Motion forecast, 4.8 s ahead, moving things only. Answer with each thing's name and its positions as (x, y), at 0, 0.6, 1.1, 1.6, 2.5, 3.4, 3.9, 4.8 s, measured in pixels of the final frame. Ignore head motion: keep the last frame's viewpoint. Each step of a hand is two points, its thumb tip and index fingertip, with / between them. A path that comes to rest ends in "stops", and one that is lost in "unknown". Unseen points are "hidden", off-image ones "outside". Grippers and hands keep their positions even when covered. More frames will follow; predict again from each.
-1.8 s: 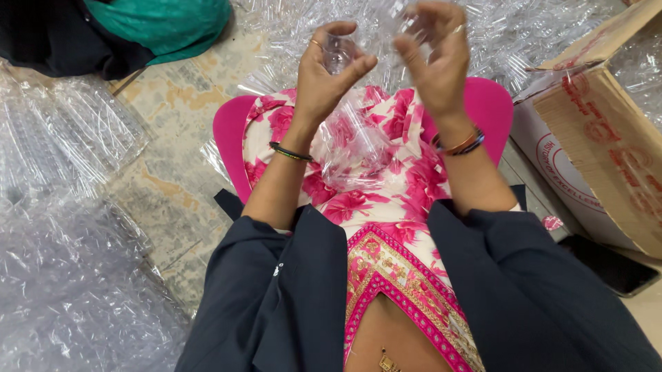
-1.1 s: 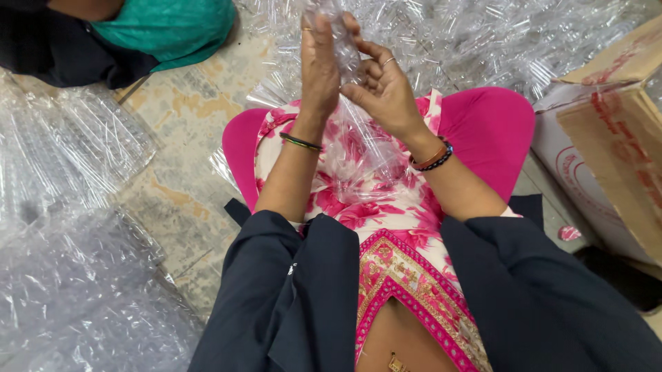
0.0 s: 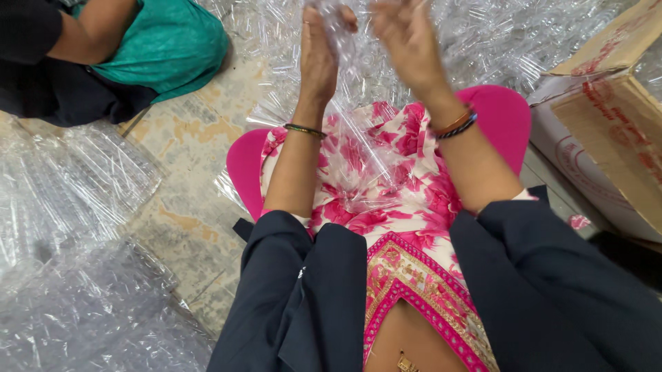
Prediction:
long stack of clear plastic cups: (337, 31) (309, 12) (355, 36) (303, 23) (310, 17) (362, 21) (332, 44) (342, 85)
left hand: (313, 17)/(342, 6) (274, 3)/outside (339, 25)/(350, 8) (278, 18)/outside (345, 32)/(334, 7) (369, 55)/(347, 13) (354, 63)/(334, 42) (368, 107)/(353, 85)
right hand: (373, 24)/(377, 13) (347, 67)/(364, 52) (356, 84)/(369, 43) (387, 110)/(385, 63) (386, 21)/(379, 11) outside unknown

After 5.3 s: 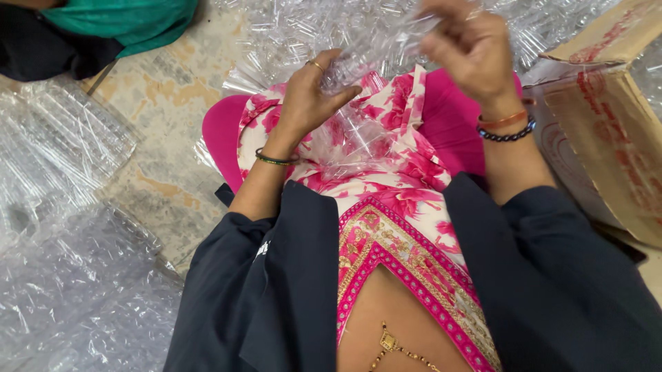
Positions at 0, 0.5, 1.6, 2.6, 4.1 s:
long stack of clear plastic cups: (378, 50) (304, 28) (317, 2) (354, 28) (309, 5)
left hand: (357, 90)/(341, 52) (328, 57)/(310, 41) (353, 32)/(334, 1) (342, 54)/(335, 24) (337, 46)/(324, 35)

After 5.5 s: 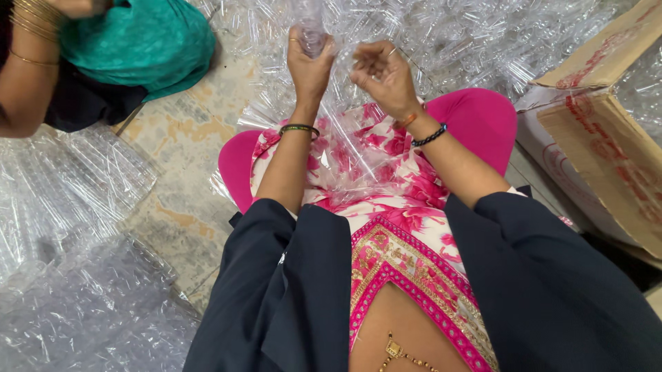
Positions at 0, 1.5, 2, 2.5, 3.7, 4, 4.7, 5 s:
long stack of clear plastic cups: (309, 23) (352, 58) (335, 97) (308, 47) (333, 53) (362, 52) (375, 58) (379, 56)
left hand: (334, 35)/(319, 26) (349, 95)/(328, 71) (324, 123)/(305, 99) (318, 59)/(295, 45) (351, 82)/(345, 76) (355, 93)/(341, 80) (329, 96)/(330, 80) (332, 89)/(335, 79)
right hand: (355, 70)/(364, 48) (380, 34)/(374, 14) (363, 83)/(363, 61) (378, 29)/(378, 22) (370, 89)/(373, 66) (428, 4)/(430, 5) (423, 27)/(421, 23) (399, 40)/(428, 11)

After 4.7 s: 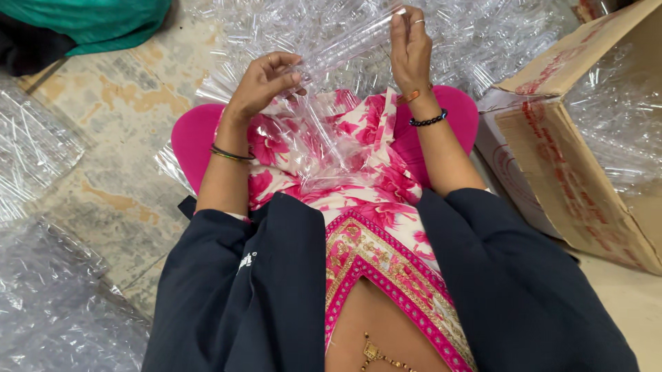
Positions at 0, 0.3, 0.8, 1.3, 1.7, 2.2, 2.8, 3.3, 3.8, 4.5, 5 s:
long stack of clear plastic cups: (349, 44) (353, 42) (348, 43) (347, 27) (347, 17) outside (377, 83) (388, 107) (386, 143) (339, 125) hidden
clear plastic bag: (323, 143) (323, 143) (323, 143) (323, 143) (323, 143) (323, 143) (323, 143) (323, 150) (324, 151) (344, 143) (333, 143)
left hand: (299, 78)/(300, 61) (302, 71)/(305, 61) (311, 81)/(308, 36) (318, 63)/(303, 5) (330, 57)/(312, 5) (341, 13)/outside (320, 155)/(283, 112) (333, 137)/(318, 127) (312, 147)/(323, 121) (359, 195)/(396, 158) (341, 177)/(348, 160)
right hand: (397, 20)/(395, 15) (374, 29)/(403, 4) (378, 38)/(413, 6) (363, 23)/outside (358, 35)/outside (352, 26)/outside (384, 88)/(395, 77) (422, 136)/(433, 112) (434, 169)/(436, 140) (352, 184)/(345, 174) (355, 93)/(349, 83)

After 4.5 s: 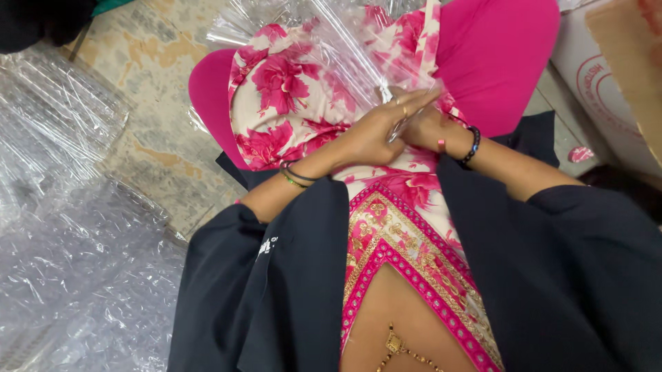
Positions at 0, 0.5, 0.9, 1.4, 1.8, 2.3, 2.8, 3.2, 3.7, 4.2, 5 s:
left hand: (397, 139)/(440, 90) (378, 120)/(386, 99) (338, 12)/outside outside outside (378, 13)/outside outside outside outside outside outside
right hand: (392, 127)/(384, 116) (393, 13)/(387, 2) outside outside outside outside unknown

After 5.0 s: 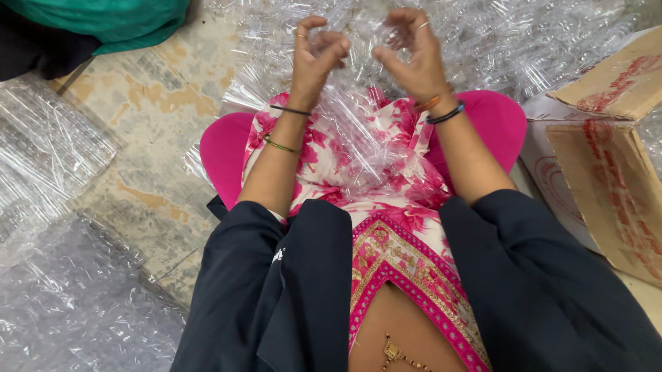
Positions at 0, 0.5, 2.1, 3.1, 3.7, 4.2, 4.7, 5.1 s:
short stack of clear plastic cups: (326, 43) (333, 52) (316, 35) (295, 30) (316, 36) (327, 31) (333, 37) (346, 37)
left hand: (344, 43)/(322, 20) (342, 42)/(329, 23) (332, 30)/(319, 13) (312, 15)/outside (337, 25)/(320, 13) (351, 35)/(335, 16) (334, 29)/(335, 15) (359, 42)/(352, 15)
right hand: (377, 49)/(393, 13) (359, 58)/(374, 31) (357, 43)/(353, 39) outside outside (377, 47)/(388, 35) (368, 44)/(366, 22) (396, 20)/outside

